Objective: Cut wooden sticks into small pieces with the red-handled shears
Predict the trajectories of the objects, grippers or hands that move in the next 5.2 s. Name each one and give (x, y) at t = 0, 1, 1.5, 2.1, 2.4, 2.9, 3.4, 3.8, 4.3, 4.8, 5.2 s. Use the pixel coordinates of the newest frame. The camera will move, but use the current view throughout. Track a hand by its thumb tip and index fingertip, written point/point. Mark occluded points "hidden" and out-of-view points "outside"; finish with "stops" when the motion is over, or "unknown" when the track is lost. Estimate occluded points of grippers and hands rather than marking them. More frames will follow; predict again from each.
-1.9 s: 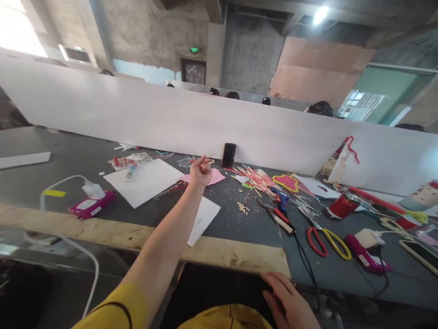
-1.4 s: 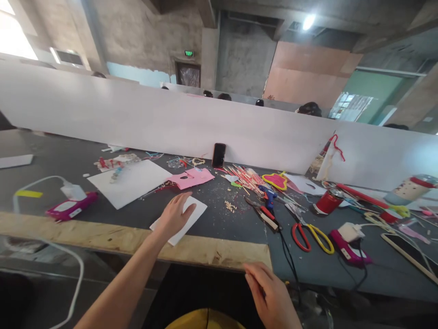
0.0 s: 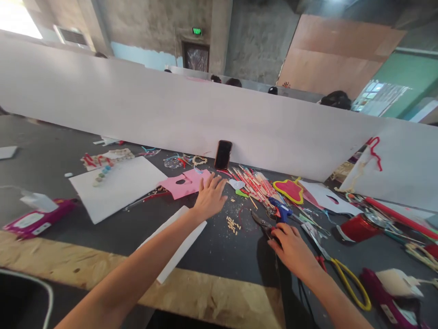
red-handled shears: (267, 229) (289, 227) (268, 228) stops
thin wooden stick: hidden hidden (224, 194) (227, 211) (232, 224) (221, 210) (228, 227) stops
left hand: (225, 196)/(227, 181) (249, 194)/(252, 196) (224, 197)/(227, 197) (230, 211)/(228, 208) (232, 223)/(233, 224) (224, 209)/(228, 204) (233, 223)/(238, 222) (233, 226)/(239, 226) (234, 224)/(235, 230) stops
right hand: (272, 239)/(271, 235) (284, 230)/(279, 223) (270, 236)/(272, 236) (247, 221)/(245, 211) (240, 223)/(237, 220) (241, 226)/(240, 226) (240, 224)/(237, 221) (238, 225)/(235, 222) (236, 226)/(235, 225) (236, 226)/(234, 225) (235, 227)/(236, 228)

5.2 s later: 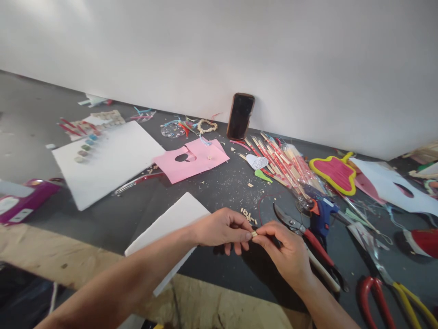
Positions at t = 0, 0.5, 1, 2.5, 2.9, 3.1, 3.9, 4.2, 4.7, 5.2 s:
left hand: (255, 236)/(253, 240) (252, 235)/(253, 240) (256, 236)/(253, 241) (256, 235)/(254, 240) (257, 237)/(254, 243) (256, 236)/(255, 239) (254, 226)/(254, 233) (255, 227)/(254, 233) (254, 230)/(253, 236) (254, 233)/(255, 239)

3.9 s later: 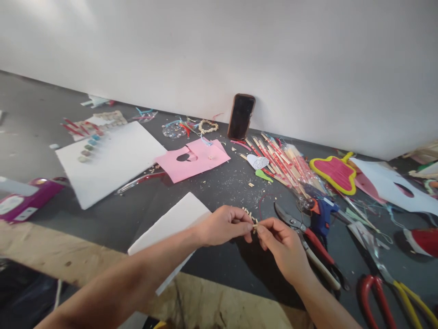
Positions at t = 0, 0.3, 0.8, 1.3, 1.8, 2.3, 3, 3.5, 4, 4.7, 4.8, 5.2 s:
red-handled shears: (307, 238) (307, 238) (307, 238) (307, 238) (307, 238) (307, 238) (305, 238) (308, 215) (271, 222) (268, 225) (269, 225) (268, 229)
thin wooden stick: (252, 227) (253, 228) (253, 229) (254, 230) (254, 231) (249, 212) (248, 210) (243, 199) (247, 204) (247, 209) (247, 209) (249, 216)
left hand: (255, 225)/(255, 231) (256, 225)/(255, 232) (255, 228)/(255, 235) (255, 232)/(256, 237) (254, 232)/(255, 238) (252, 213)/(250, 219) (250, 210)/(251, 215) (246, 201)/(244, 208) (248, 204)/(246, 212) (251, 210)/(247, 219) (251, 210)/(247, 220) (253, 215)/(247, 226)
right hand: (258, 227)/(257, 234) (259, 227)/(256, 232) (258, 228)/(258, 236) (258, 228)/(260, 238) (258, 229)/(260, 240) (265, 236)/(258, 233) (309, 245)/(311, 247) (293, 233)/(291, 226) (285, 242)/(274, 227) (272, 239)/(274, 233) (269, 238)/(276, 228) (272, 239)/(276, 224)

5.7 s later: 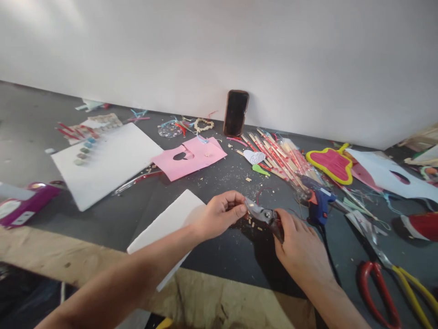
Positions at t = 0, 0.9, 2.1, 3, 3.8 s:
left hand: (250, 205)/(247, 210) (248, 208)/(243, 220) (247, 207)/(248, 218) (249, 207)/(248, 217) (246, 208)/(247, 222)
right hand: (278, 229)/(276, 212) (277, 234)/(271, 212) (271, 230)/(274, 202) (279, 230)/(275, 212) (277, 231)/(273, 203)

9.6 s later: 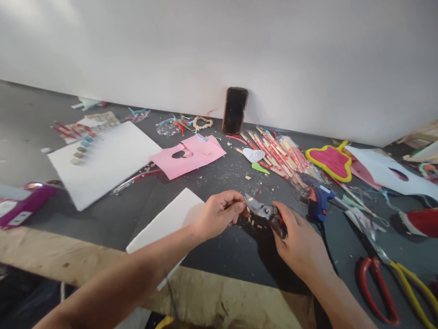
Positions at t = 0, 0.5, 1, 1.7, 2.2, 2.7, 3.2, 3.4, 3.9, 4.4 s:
left hand: (248, 202)/(249, 211) (247, 205)/(247, 218) (246, 203)/(245, 218) (246, 205)/(248, 217) (246, 206)/(245, 223) (249, 204)/(247, 216) (247, 204)/(245, 220) (246, 205)/(244, 221) (250, 206)/(248, 216) (248, 206)/(244, 222)

